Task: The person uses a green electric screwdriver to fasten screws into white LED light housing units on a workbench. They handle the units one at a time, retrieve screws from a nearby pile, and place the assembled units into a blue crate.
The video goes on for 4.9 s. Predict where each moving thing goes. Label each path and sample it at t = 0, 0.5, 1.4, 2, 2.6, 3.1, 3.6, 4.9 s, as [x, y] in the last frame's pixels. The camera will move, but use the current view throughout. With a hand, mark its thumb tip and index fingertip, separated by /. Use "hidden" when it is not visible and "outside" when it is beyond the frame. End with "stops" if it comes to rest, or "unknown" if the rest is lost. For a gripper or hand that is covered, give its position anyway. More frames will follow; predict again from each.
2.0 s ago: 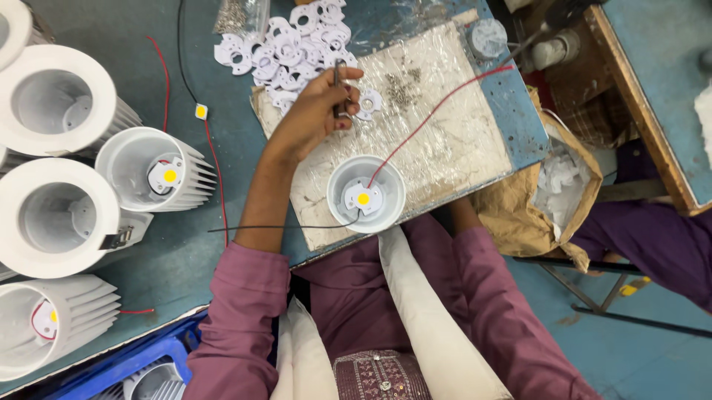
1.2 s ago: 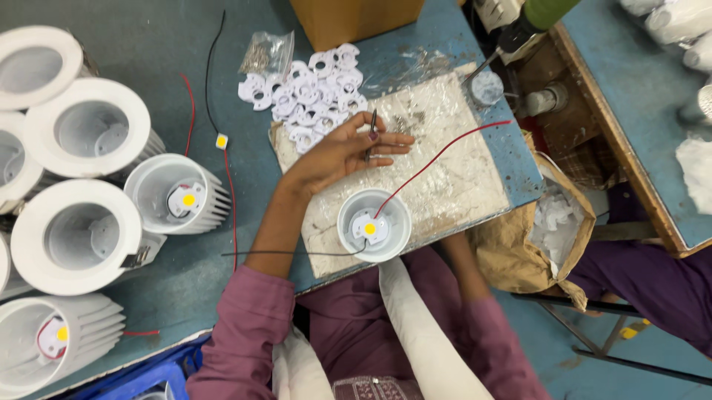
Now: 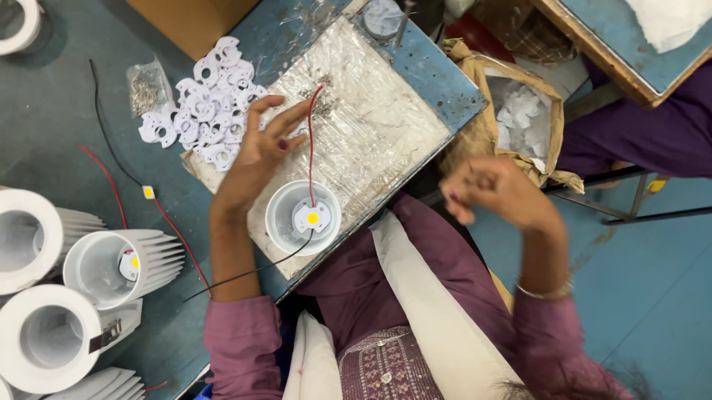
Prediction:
white LED housing with red and black wires: [303, 218] [303, 218] [327, 227] [323, 223] [336, 226] [339, 226] [334, 228] [332, 231]
left hand: [278, 146]/[281, 102] [259, 236]/[239, 197] [339, 259]/[293, 206] [341, 258]/[286, 204] [348, 258]/[303, 208] [348, 258]/[310, 206] [359, 259]/[322, 205] [325, 249]/[305, 203]
right hand: [447, 184]/[443, 186] [407, 153]/[408, 142] [369, 208]/[364, 175] [355, 226]/[356, 217] [341, 226]/[346, 222] [346, 225]/[353, 223] [340, 226]/[343, 219] [339, 224]/[326, 221]

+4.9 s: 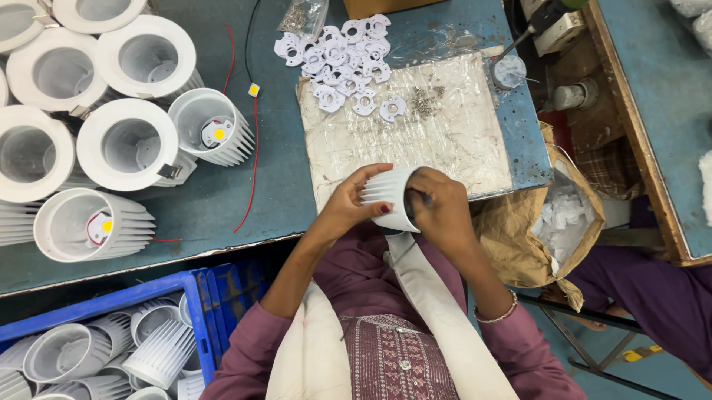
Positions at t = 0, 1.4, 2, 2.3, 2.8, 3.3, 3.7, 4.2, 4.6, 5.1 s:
white LED housing with red and black wires: [394, 199] [388, 203] [392, 201] [395, 195] [392, 205] [402, 204] [403, 206] [407, 208] stops
left hand: [389, 206]/[387, 164] [341, 113]/[328, 96] [313, 65]/[303, 52] [362, 144]/[341, 120] [385, 179]/[379, 168] [392, 176]/[386, 171] [392, 178]/[386, 172] [405, 185]/[382, 167] [408, 188]/[381, 166] [413, 190]/[381, 166]
right hand: [412, 193]/[404, 184] [393, 209]/[402, 173] [405, 215]/[403, 173] [408, 204]/[410, 171] [401, 253]/[396, 232] [472, 214]/[467, 209] [440, 228]/[447, 236] [414, 210]/[425, 211] [418, 211]/[430, 210] [420, 211]/[431, 206]

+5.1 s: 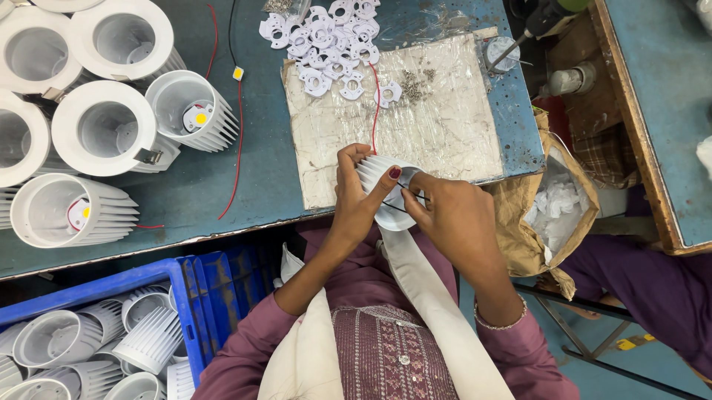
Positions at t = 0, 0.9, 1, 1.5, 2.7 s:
left hand: [396, 173]/[366, 149] [405, 179]/[376, 148] [411, 183]/[380, 150] [416, 186]/[388, 153] [399, 190]/[374, 149]
right hand: [402, 193]/[414, 189] [407, 189]/[410, 186] [408, 191]/[411, 189] [413, 193]/[418, 186] [433, 148]/[424, 134]

